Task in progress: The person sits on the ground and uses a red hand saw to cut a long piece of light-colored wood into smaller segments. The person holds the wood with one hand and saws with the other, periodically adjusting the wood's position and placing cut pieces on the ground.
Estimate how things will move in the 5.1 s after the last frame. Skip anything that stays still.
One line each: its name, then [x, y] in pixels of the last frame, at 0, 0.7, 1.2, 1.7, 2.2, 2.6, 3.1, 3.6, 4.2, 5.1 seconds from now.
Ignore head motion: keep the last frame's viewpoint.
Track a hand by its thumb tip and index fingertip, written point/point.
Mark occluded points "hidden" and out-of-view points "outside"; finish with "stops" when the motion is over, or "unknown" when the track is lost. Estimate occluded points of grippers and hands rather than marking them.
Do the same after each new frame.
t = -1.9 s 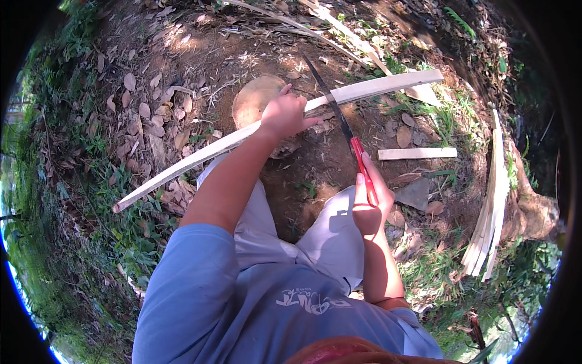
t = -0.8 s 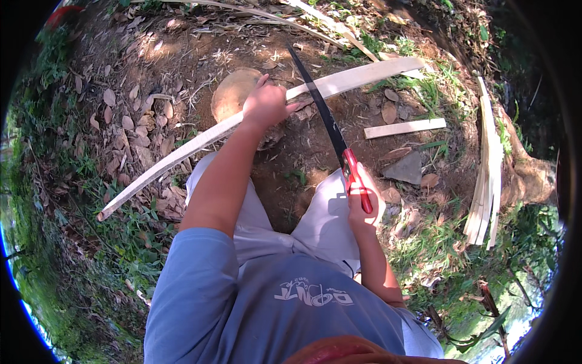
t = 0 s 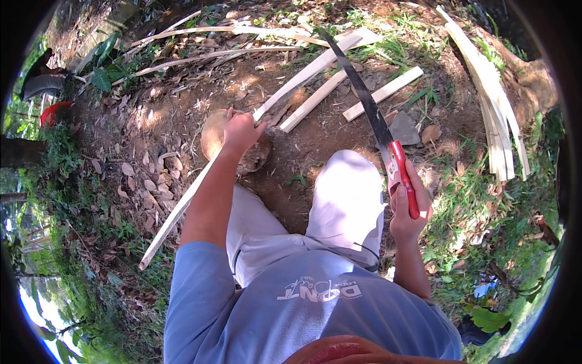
red-handled hand saw: [381, 130] [366, 144] [288, 97] [323, 133] [293, 103] [332, 139] [284, 95] [357, 153] [291, 102] [291, 102]
left hand: [270, 123]/[249, 126] [280, 130]/[269, 126] [274, 131]/[268, 129] [274, 128]/[270, 126] stops
right hand: [400, 186]/[405, 163] [381, 184]/[385, 165] [303, 112]/[303, 102] [348, 152]/[345, 138] [314, 118]/[311, 107] [360, 159]/[356, 145] [303, 105]/[300, 95] [390, 175]/[384, 161] [314, 113]/[311, 105] [317, 114]/[313, 105]

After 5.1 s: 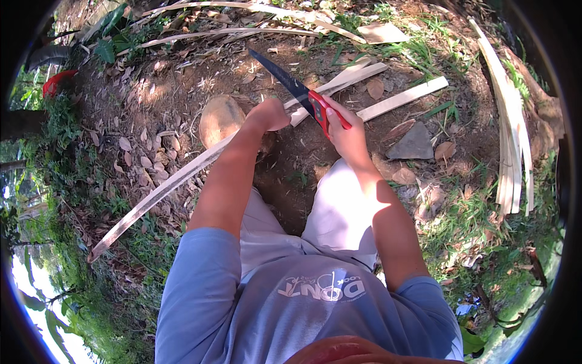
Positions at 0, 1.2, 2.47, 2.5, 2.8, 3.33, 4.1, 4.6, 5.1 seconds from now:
red-handled hand saw: [305, 96] [365, 158] [346, 171] [345, 170] [344, 184] [352, 189] [377, 165] [358, 111] [297, 82]
long pale wood strip: [223, 146] [227, 146] [232, 132] [234, 131] [231, 137] [235, 137] [232, 148] stops
right hand: [332, 113]/[329, 102] [401, 188]/[398, 171] [364, 203]/[366, 184] [363, 206]/[364, 187] [366, 222]/[369, 204] [372, 229]/[377, 215] [413, 194]/[411, 177] [384, 159]/[383, 135] [313, 88]/[311, 80]

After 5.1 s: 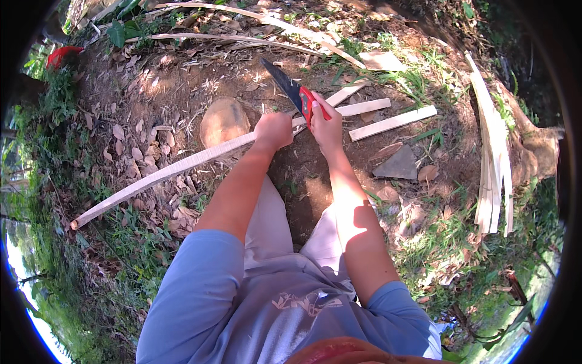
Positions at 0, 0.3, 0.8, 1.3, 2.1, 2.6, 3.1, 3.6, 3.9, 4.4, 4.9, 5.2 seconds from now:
red-handled hand saw: [298, 96] [297, 96] [306, 112] [355, 188] [353, 193] [306, 111] [358, 198] [306, 114] [324, 152] [365, 176] [364, 180] [356, 183]
right hand: [312, 103]/[311, 96] [312, 110]/[312, 100] [325, 134]/[323, 123] [380, 219]/[379, 202] [381, 228]/[378, 213] [324, 130]/[322, 119] [379, 233]/[371, 227] [321, 137]/[320, 125] [345, 178]/[343, 165] [390, 212]/[388, 197] [390, 210]/[389, 195] [380, 225]/[384, 206]

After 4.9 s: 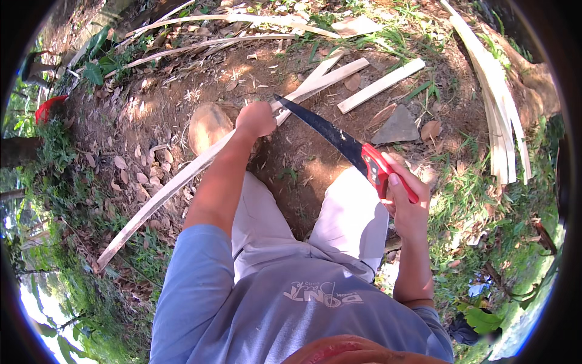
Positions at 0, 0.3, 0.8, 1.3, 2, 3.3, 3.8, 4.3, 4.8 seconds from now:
red-handled hand saw: [355, 152] [345, 157] [348, 160] [297, 93] [281, 91] [330, 148] [362, 159] [331, 154] [283, 97]
long pale wood strip: [216, 148] [221, 147] [221, 153] [228, 151] [225, 156] [225, 157] [228, 158] [235, 163] [236, 160]
left hand: [269, 120]/[265, 116] [268, 114]/[265, 115] [275, 117]/[269, 116] [278, 118]/[275, 119] [277, 121]/[276, 121] stops
right hand: [390, 178]/[386, 162] [382, 197]/[382, 175] [395, 205]/[396, 184] [323, 111]/[322, 97] [306, 103]/[301, 93] [365, 174]/[360, 161] [401, 186]/[396, 172] [364, 178]/[361, 161] [306, 102]/[300, 94]

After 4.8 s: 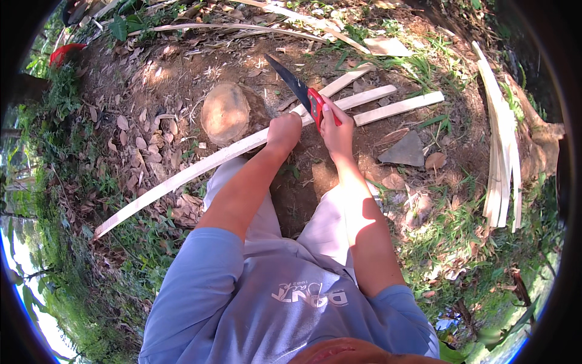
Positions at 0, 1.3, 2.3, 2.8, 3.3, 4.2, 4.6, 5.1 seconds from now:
red-handled hand saw: [306, 96] [311, 85] [310, 84] [354, 174] [355, 166] [346, 151] [329, 112] [305, 86]
long pale wood strip: [242, 147] [235, 118] [233, 117] [232, 118] [234, 115] [229, 116] [230, 118] [224, 119]
left hand: [291, 123]/[290, 122] [295, 104]/[293, 105] [294, 105]/[292, 106] [294, 104]/[292, 104] [291, 104]/[287, 103] [291, 104]/[287, 103] [290, 104]/[287, 104] [290, 109]/[288, 110]
right hand: [326, 106]/[322, 97] [326, 102]/[325, 93] [330, 101]/[328, 93] [384, 216]/[381, 198] [379, 208]/[379, 190] [368, 186]/[367, 169] [353, 132]/[350, 121] [317, 96]/[316, 88]

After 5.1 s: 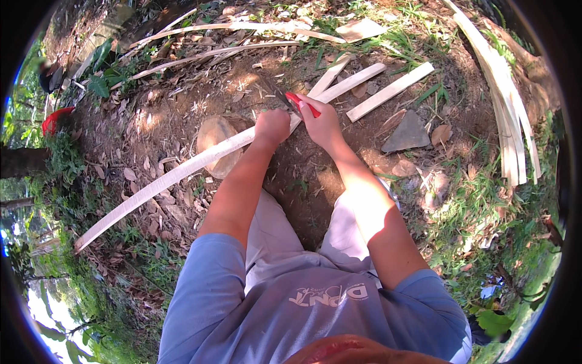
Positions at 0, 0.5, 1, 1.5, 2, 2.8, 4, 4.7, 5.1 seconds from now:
red-handled hand saw: [287, 99] [295, 110] [288, 124] [327, 104] [396, 156] [429, 195] [361, 219] [308, 173] [351, 209]
long pale wood strip: [224, 147] [192, 156] [163, 148] [203, 143] [207, 155] stops
short pale wood segment: hidden [343, 94] [341, 102] [341, 102] [341, 102] [335, 111] [319, 148] [325, 143] [317, 89]
left hand: [282, 124]/[280, 125] [284, 130]/[282, 129] [280, 137]/[279, 138] [291, 145]/[289, 140] [279, 156]/[280, 145] [320, 153]/[316, 145] [337, 222]/[347, 197] [337, 221]/[348, 197] [311, 241]/[343, 195]
right hand: [302, 105]/[300, 97] [315, 128]/[312, 118] [309, 138]/[307, 130] [359, 119]/[351, 109] [422, 194]/[421, 176] [443, 238]/[447, 221] [357, 241]/[352, 237] [362, 241]/[355, 247] [342, 280]/[342, 286]

